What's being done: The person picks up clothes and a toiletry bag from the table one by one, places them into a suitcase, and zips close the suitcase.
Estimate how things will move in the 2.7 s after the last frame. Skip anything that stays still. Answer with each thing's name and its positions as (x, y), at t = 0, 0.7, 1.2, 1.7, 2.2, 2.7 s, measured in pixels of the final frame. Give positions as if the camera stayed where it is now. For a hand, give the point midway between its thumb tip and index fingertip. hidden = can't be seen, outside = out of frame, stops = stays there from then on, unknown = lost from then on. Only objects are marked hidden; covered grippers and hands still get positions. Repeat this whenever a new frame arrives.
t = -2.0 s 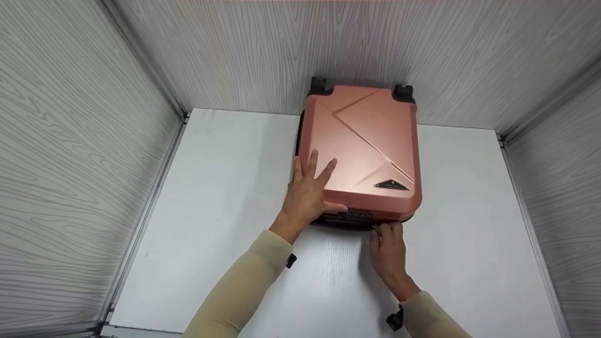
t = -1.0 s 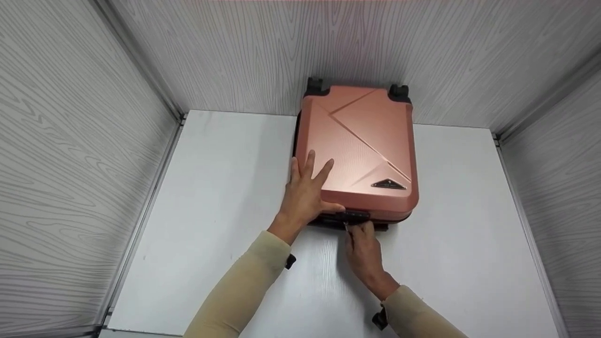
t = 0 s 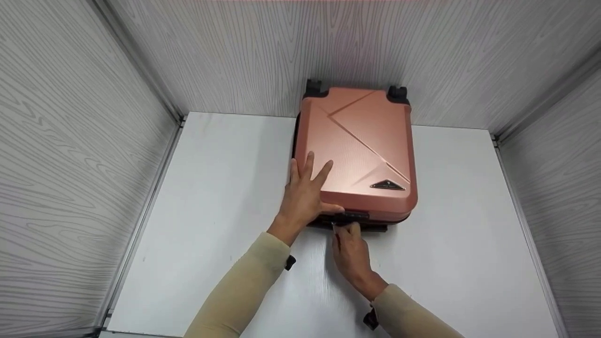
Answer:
left hand: (334, 182) (334, 182) (334, 182) (329, 176) (306, 156) (304, 162)
right hand: (329, 226) (329, 229) (327, 228) (326, 225) (398, 191) (405, 177)

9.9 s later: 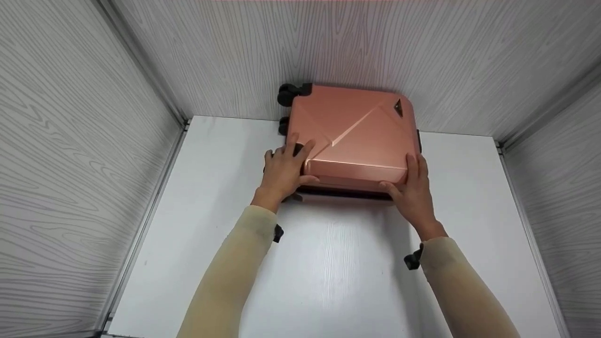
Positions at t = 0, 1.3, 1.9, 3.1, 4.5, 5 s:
left hand: (314, 154) (315, 156) (318, 156) (319, 157) (328, 157) (328, 157)
right hand: (390, 164) (408, 165) (413, 169) (420, 188) (413, 198) (403, 202)

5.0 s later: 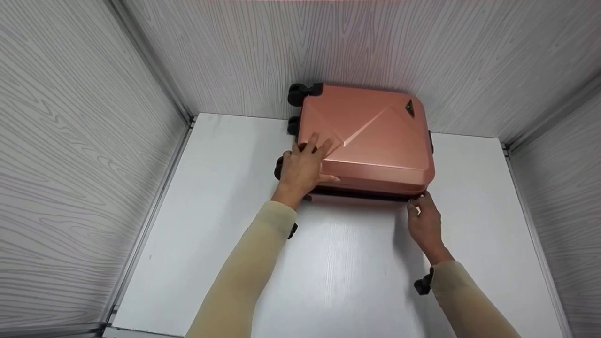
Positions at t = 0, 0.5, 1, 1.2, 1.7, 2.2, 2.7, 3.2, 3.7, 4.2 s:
right hand: (407, 202) (397, 204) (396, 203) (392, 202) (391, 200) (383, 201) (379, 200) (380, 201) (378, 202) (373, 201)

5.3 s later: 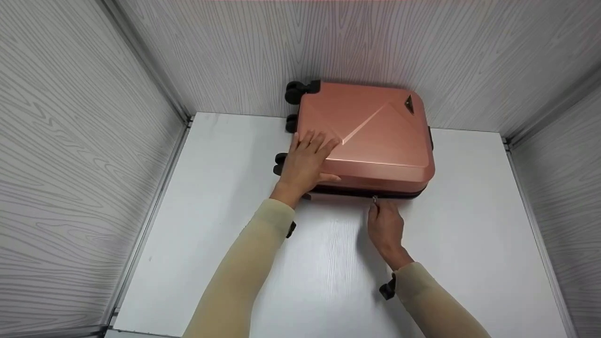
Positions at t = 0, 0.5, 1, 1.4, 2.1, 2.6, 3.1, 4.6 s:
right hand: (368, 199) (364, 199) (363, 199) (360, 199) (352, 201) (347, 200) (338, 199) (315, 199)

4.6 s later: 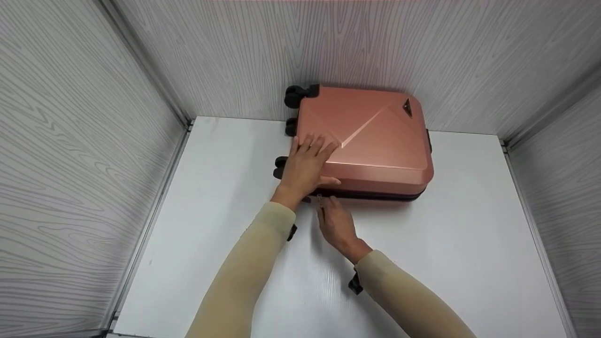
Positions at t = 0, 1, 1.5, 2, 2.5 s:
left hand: (335, 159) (324, 152) (325, 157) (326, 165) (320, 147)
right hand: (314, 202) (379, 170) (398, 156) (402, 150) (382, 162)

